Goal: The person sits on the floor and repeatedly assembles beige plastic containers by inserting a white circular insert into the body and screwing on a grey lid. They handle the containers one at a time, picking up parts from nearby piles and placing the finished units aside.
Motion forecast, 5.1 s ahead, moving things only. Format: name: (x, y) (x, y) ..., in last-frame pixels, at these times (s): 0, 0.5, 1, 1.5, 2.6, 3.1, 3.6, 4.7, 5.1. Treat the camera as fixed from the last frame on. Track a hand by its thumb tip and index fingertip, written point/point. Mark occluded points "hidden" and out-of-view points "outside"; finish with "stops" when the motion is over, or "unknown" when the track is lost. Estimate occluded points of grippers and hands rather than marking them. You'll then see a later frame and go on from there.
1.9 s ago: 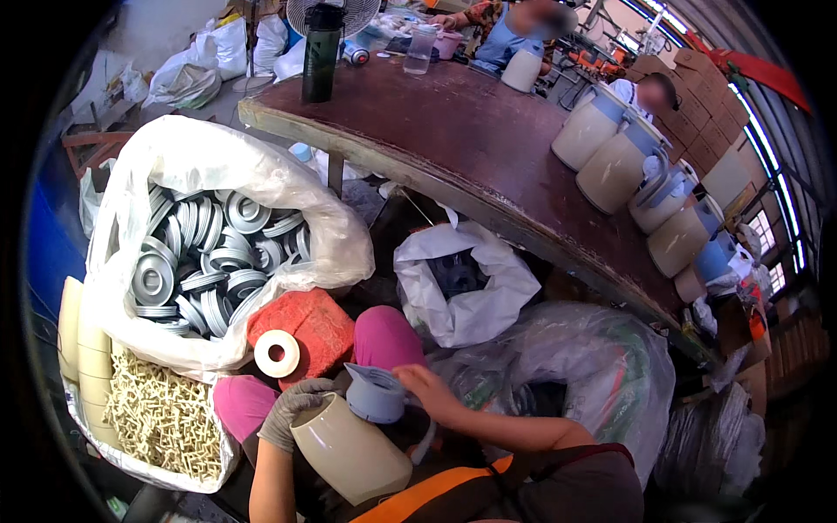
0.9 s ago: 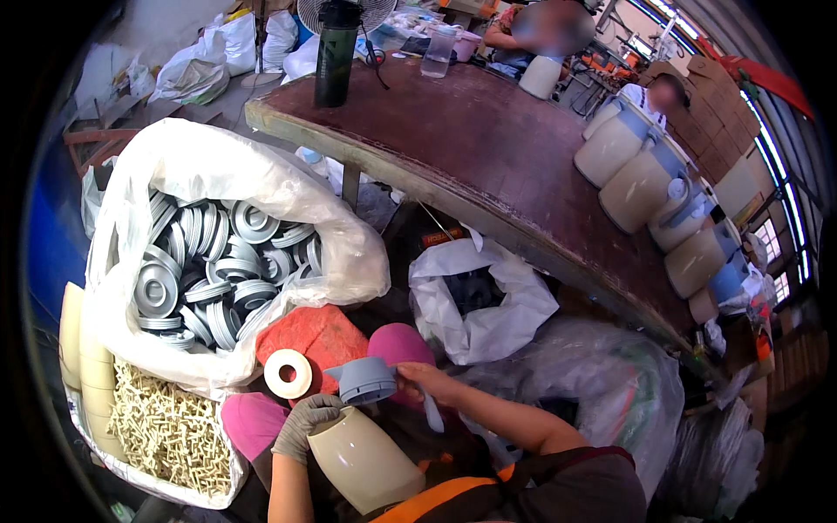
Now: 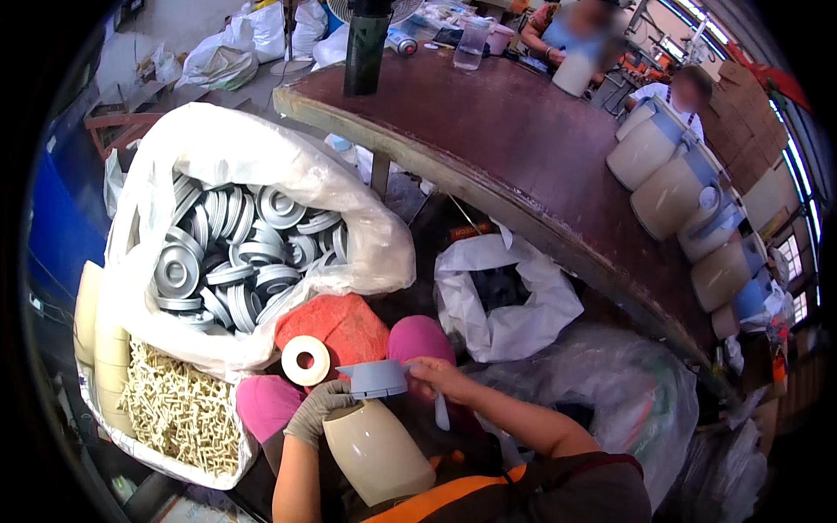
beige plastic jug body: (377, 452) (378, 464) (384, 468) (383, 479) (396, 442) (340, 362) (342, 356) (355, 347) (393, 402)
grey-blue jug top with handle: (378, 379) (365, 342) (344, 396) (350, 415) (385, 367) (316, 321) (341, 323) (351, 277) (350, 331)
white ring-shaped tool: (305, 361) (305, 361) (305, 361) (305, 361) (318, 352) (230, 292) (328, 297) (260, 298) (304, 352)
left hand: (356, 394)/(360, 395) (351, 406)/(354, 399) (295, 394)/(331, 385) (327, 425)/(349, 403) (333, 361)/(310, 329) (264, 293)/(229, 259) (345, 306)/(334, 262) (277, 279)/(253, 255) (300, 329)/(303, 322)
right hand: (412, 368)/(403, 371) (409, 339)/(403, 344) (382, 375)/(370, 370) (385, 394)/(375, 384) (433, 351)/(438, 373) (354, 337)/(361, 316) (372, 345)/(381, 327) (408, 325)/(411, 321) (409, 333)/(408, 345)

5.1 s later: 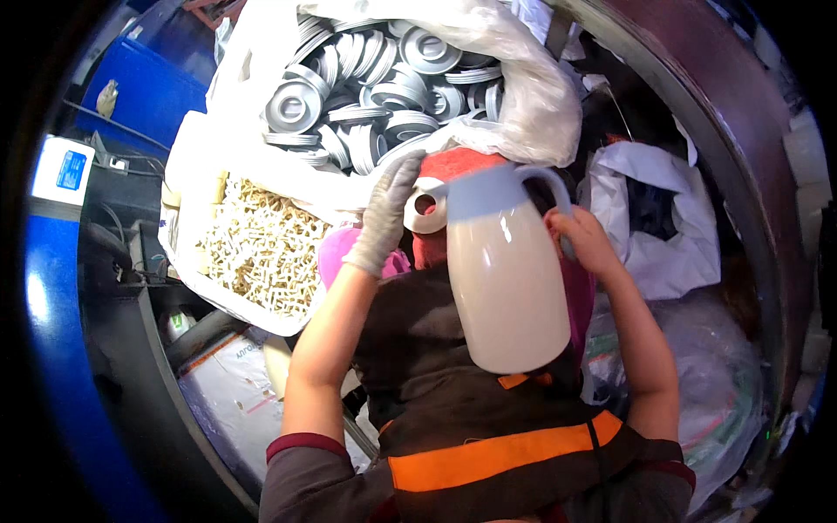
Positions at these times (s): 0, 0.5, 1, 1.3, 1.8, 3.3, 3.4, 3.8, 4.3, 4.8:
beige plastic jug body: (506, 288) (434, 252) (409, 193) (429, 188) (462, 295) (734, 90) (738, 58) hidden hidden hidden
grey-blue jug top with handle: (485, 192) (406, 246) (338, 223) (350, 224) (344, 250) hidden hidden hidden hidden hidden
grey round screw lid: hidden hidden (499, 106) (498, 163) (531, 251) hidden hidden hidden hidden hidden
beige plastic jug body: (277, 366) (277, 366) (277, 366) (277, 366) (277, 366) (277, 366) (277, 366) (286, 375) (250, 369) (294, 284)
left hand: (427, 174)/(431, 169) (400, 225)/(419, 221) (323, 218)/(352, 205) (332, 218)/(358, 202) (323, 246)/(349, 229) (349, 230)/(357, 221) (303, 264)/(305, 261) (299, 379)/(279, 378) (245, 399)/(248, 390) (249, 310)/(260, 287)
right hand: (552, 216)/(546, 229) (486, 104)/(498, 105) (529, 109)/(526, 117) (531, 229)/(538, 210) (539, 280)/(541, 210) unknown

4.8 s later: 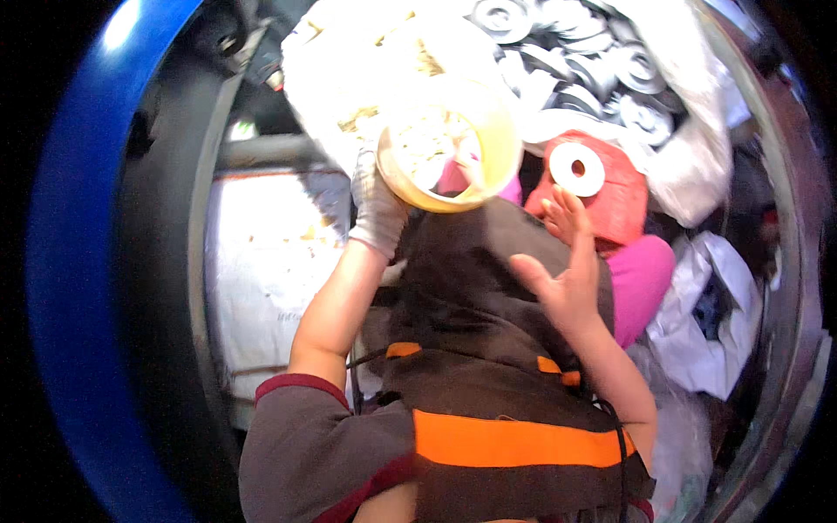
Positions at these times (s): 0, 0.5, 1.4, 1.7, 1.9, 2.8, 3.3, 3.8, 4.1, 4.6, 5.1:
beige plastic jug body: (449, 144) (588, 194) (529, 334) (542, 320) (542, 318) (548, 320) (545, 323) (544, 326) (546, 329) (554, 333) (540, 331)
grey-blue jug top with handle: hidden hidden hidden hidden hidden hidden (631, 399) (638, 399) (623, 389) (688, 367) (592, 237)
left hand: (368, 140)/(396, 127) (537, 265)/(549, 233) (489, 191)/(484, 194) (477, 108)/(460, 86) (563, 223)/(563, 247) (574, 253)/(588, 254) (576, 253)/(589, 259) (575, 253)/(589, 263) (581, 263)/(594, 268) (602, 268)/(615, 281) (555, 188)/(584, 213)
right hand: (516, 255)/(567, 191) (670, 239)/(646, 202) (570, 344)/(585, 299) (587, 317)/(599, 289) (675, 318)/(661, 306) (611, 422)/(617, 428) (636, 420)/(643, 424) (631, 424)/(633, 428) (638, 403)/(648, 406) (687, 414)/(699, 405) (648, 258)/(631, 246)

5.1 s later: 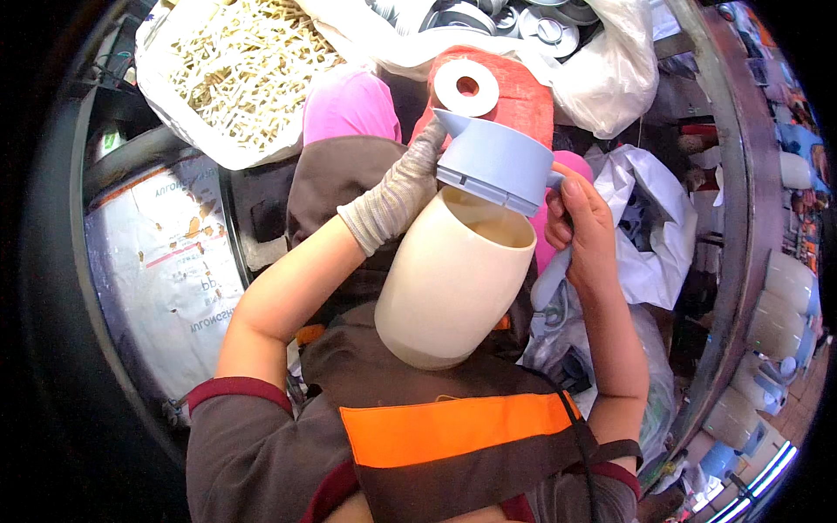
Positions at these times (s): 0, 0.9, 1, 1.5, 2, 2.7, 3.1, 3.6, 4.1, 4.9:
white ring-shaped tool: (466, 88) (466, 88) (466, 88) (466, 88) (466, 88) (466, 88) (466, 88) (466, 88) (466, 88) (458, 68)
beige plastic jug body: (452, 280) (455, 277) (455, 278) (459, 273) (458, 264) (453, 270) (458, 275) (453, 281) (470, 324) (554, 128)
grey-blue jug top with handle: (496, 162) (495, 167) (494, 168) (495, 164) (488, 166) (499, 166) (497, 174) (483, 179) (509, 237) (614, 95)
left hand: (441, 110)/(482, 134) (440, 122)/(486, 146) (438, 123)/(484, 149) (452, 136)/(491, 164) (452, 126)/(491, 155) (463, 137)/(493, 159) (461, 147)/(491, 165) (484, 184)/(489, 167) (521, 285)/(527, 204) (476, 83)/(473, 43)
right hand: (572, 180)/(547, 166) (568, 180)/(542, 171) (563, 181)/(539, 173) (551, 182)/(535, 173) (542, 177)/(528, 167) (548, 176)/(535, 189) (545, 180)/(530, 181) (530, 187)/(519, 179) (565, 241)/(554, 261) (643, 154)/(634, 128)

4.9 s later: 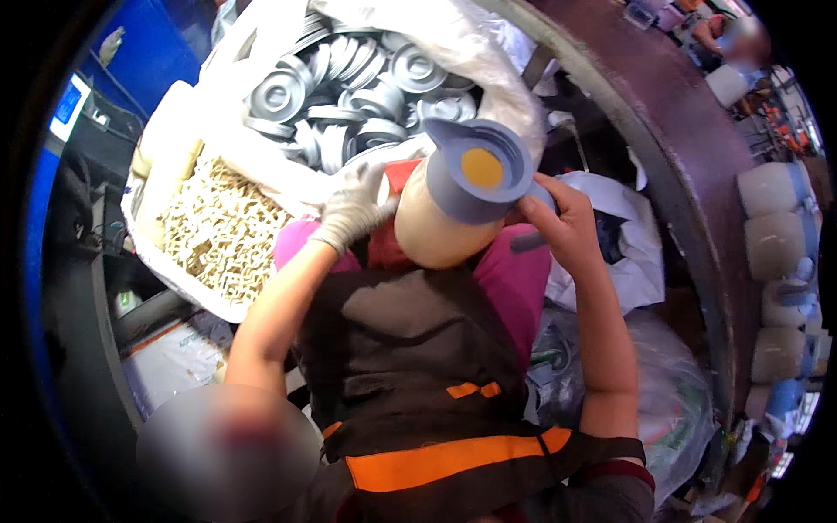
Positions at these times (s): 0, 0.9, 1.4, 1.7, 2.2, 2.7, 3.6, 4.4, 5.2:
white ring-shaped tool: (379, 191) (455, 141) (468, 162) (432, 111) (372, 233) hidden hidden hidden hidden
beige plastic jug body: (442, 225) (450, 228) (440, 235) (457, 233) (457, 286) (350, 221) (281, 195) (364, 248) (392, 253)
grey-blue jug top with handle: (480, 167) (429, 178) (452, 194) (448, 168) (450, 207) (244, 231) (235, 261) (281, 261) (303, 261)
grey round screw lid: hidden hidden hidden hidden hidden hidden (446, 123) (434, 223) (495, 235)
left hand: (396, 198)/(383, 163) (467, 146)/(465, 94) (485, 166)/(487, 105) (445, 129)/(435, 85) (411, 181)/(414, 175) (231, 228)/(256, 215) (215, 247)/(229, 231) (270, 228)/(289, 220) (286, 232)/(308, 219)
right hand: (524, 205)/(515, 182) (478, 210)/(488, 199) (484, 219)/(489, 193) (503, 206)/(507, 203) (507, 209)/(511, 226) (399, 180)/(399, 181) (446, 114)/(464, 103) (441, 256)/(428, 195) (505, 161)/(469, 138)

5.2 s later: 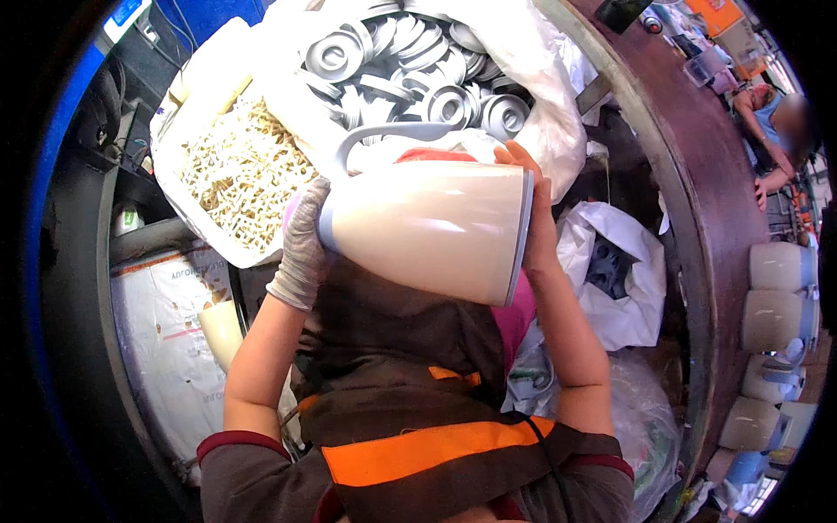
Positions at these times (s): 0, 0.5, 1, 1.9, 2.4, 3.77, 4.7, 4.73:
white ring-shaped tool: hidden hidden hidden hidden hidden (379, 198) (449, 211) (449, 211)
beige plastic jug body: (425, 229) (436, 243) (442, 217) (745, 252) (721, 168) hidden hidden hidden
grey-blue jug top with handle: (328, 217) (341, 225) (363, 232) (801, 296) hidden hidden hidden hidden
grey round screw lid: (522, 238) (526, 257) (518, 211) hidden hidden hidden hidden hidden
beige plastic jug body: (221, 332) (221, 332) (221, 332) (221, 332) (221, 332) (221, 332) (238, 337) (237, 339)
left hand: (320, 183)/(343, 177) (339, 186)/(364, 186) (360, 195)/(378, 196) (395, 181)/(391, 190) (393, 209)/(391, 210) (356, 173)/(368, 177) (229, 307)/(224, 303) (227, 304)/(221, 304)
right hand: (551, 170)/(518, 141) (581, 183)/(541, 171) (546, 201)/(515, 189) (783, 297)/(783, 295) (584, 206)/(585, 191) (452, 183)/(449, 179) (488, 241)/(484, 235) (482, 238)/(477, 232)

